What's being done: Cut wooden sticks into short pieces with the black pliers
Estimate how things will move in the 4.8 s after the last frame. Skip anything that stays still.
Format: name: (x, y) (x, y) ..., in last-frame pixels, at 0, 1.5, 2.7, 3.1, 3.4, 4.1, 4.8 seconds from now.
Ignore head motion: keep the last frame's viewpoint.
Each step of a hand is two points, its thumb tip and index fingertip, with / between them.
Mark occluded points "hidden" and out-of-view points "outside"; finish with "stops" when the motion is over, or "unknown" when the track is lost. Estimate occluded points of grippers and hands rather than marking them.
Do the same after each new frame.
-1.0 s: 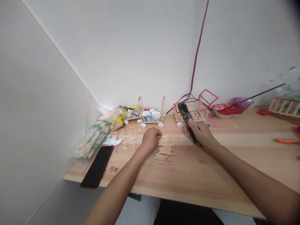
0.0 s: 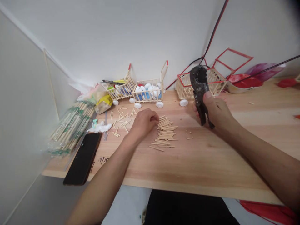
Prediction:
black pliers: (202, 94) (200, 94) (191, 98) (195, 98) (195, 99) (190, 101) (195, 97)
left hand: (156, 122)/(158, 122) (152, 124)/(156, 125) (183, 120)/(176, 117) (188, 126)/(179, 117) (191, 125)/(177, 118) (182, 120)/(175, 119) (158, 118)/(159, 119)
right hand: (204, 93)/(196, 111) (203, 94)/(195, 113) (178, 111)/(184, 118) (180, 109)/(187, 116) (181, 111)/(187, 118) (181, 111)/(185, 118) (183, 108)/(188, 114)

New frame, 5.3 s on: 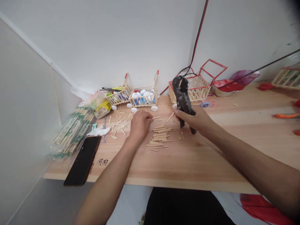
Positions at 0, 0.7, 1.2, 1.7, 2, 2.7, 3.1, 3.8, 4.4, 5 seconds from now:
pair of short wooden sticks: (156, 118) (164, 113) (167, 112) (167, 115) (166, 112) (169, 113) (166, 110) (168, 112) hidden hidden
left hand: (151, 119)/(152, 120) (166, 118)/(162, 119) (170, 116)/(164, 118) (172, 119)/(166, 120) (171, 119)/(167, 118) (173, 119)/(166, 117) (171, 117)/(166, 116) (174, 119)/(168, 121) (176, 122)/(173, 124) (179, 125)/(174, 125)
right hand: (173, 111)/(179, 117) (172, 112)/(177, 118) (171, 112)/(176, 117) (169, 113)/(175, 118) (171, 110)/(174, 114) (173, 109)/(174, 115) (172, 110)/(173, 117) (168, 115)/(175, 120) (169, 114)/(176, 119) (170, 113)/(176, 120)

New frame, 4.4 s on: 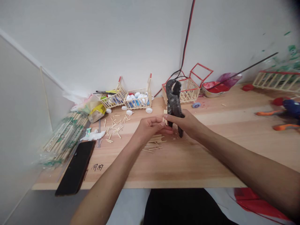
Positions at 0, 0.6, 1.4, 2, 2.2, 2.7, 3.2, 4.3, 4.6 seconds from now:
pair of short wooden sticks: hidden hidden (161, 115) (145, 116) (149, 118) (157, 112) (161, 112) (161, 115) (153, 115)
left hand: (170, 123)/(167, 125) (172, 126)/(168, 126) (166, 121)/(164, 124) (142, 119)/(142, 121) (145, 119)/(145, 120) (160, 117)/(156, 122) (166, 119)/(162, 121) (168, 122)/(163, 124) (153, 122)/(151, 124)
right hand: (163, 116)/(170, 121) (164, 115)/(170, 121) (164, 114)/(168, 119) (166, 112)/(170, 114) (167, 112)/(170, 113) (164, 113)/(169, 117) (163, 113)/(169, 119) (163, 115)/(170, 121) (172, 112)/(177, 116)

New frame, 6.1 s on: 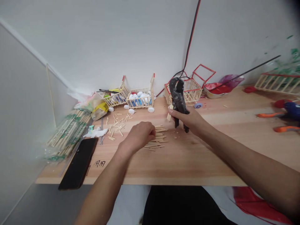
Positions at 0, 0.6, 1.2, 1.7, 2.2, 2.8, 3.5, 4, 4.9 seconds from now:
black pliers: (179, 103) (174, 106) stops
small bundle of short wooden sticks: (170, 114) (165, 117) stops
left hand: (151, 136)/(153, 138) (169, 120)/(161, 122) (168, 120)/(166, 124) (168, 119)/(167, 125) (168, 121)/(166, 124) (167, 121)/(166, 125) (168, 123)/(167, 125) (169, 121)/(167, 125) (170, 121)/(168, 125)
right hand: (167, 110)/(174, 117) (163, 115)/(169, 122) (163, 117)/(170, 122) (163, 118)/(170, 123) (162, 118)/(170, 123) (164, 116)/(170, 122) (165, 116)/(172, 120) stops

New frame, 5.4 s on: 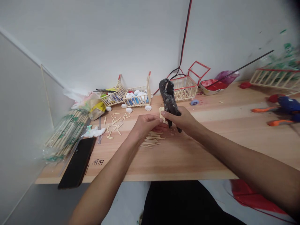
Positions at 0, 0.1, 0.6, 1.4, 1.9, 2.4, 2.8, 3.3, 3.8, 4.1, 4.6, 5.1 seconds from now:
black pliers: (170, 104) (170, 104) (170, 103) (178, 98) (178, 97) (177, 98) (175, 100) (173, 101) (172, 102) (172, 101) (172, 101) (191, 85)
small bundle of short wooden sticks: (162, 115) (162, 115) (163, 114) (169, 109) (169, 108) (169, 108) (167, 110) (167, 112) (166, 113) (166, 113) (167, 113) (181, 98)
left hand: (166, 119)/(165, 123) (166, 119)/(165, 123) (166, 118)/(166, 123) (150, 130)/(151, 132) (154, 145)/(155, 146) (158, 143)/(161, 143) (168, 113)/(163, 117) (170, 110)/(163, 115) (169, 111)/(162, 114) (170, 111)/(161, 114) (170, 112)/(162, 111) (154, 126)/(158, 126)
right hand: (161, 113)/(169, 118) (161, 114)/(169, 118) (161, 113)/(168, 117) (166, 105)/(174, 111) (167, 104)/(174, 111) (167, 105)/(173, 111) (164, 109)/(171, 114) (164, 109)/(170, 114) (163, 111)/(171, 116) (163, 112)/(172, 115) (164, 110)/(172, 115) (179, 95)/(186, 100)

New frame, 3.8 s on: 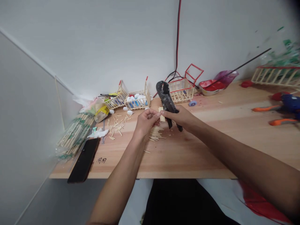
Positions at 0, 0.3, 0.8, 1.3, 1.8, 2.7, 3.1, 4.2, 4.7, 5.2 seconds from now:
black pliers: (167, 104) (167, 103) (167, 103) (185, 87) (182, 91) (177, 97) (175, 97) (168, 103) stops
small bundle of short wooden sticks: (162, 114) (162, 114) (162, 114) (176, 100) (174, 101) (169, 106) (168, 108) (162, 113) stops
left hand: (164, 113)/(158, 116) (164, 113)/(157, 116) (164, 114)/(158, 113) (152, 127)/(156, 127) (169, 117)/(170, 119) (148, 123)/(151, 123) (149, 121)/(151, 123) (162, 114)/(159, 117) stops
right hand: (159, 113)/(167, 117) (158, 113)/(168, 117) (160, 112)/(168, 116) (174, 97)/(181, 102) (172, 98)/(178, 103) (166, 104)/(174, 109) (165, 105)/(173, 111) (159, 111)/(167, 116) stops

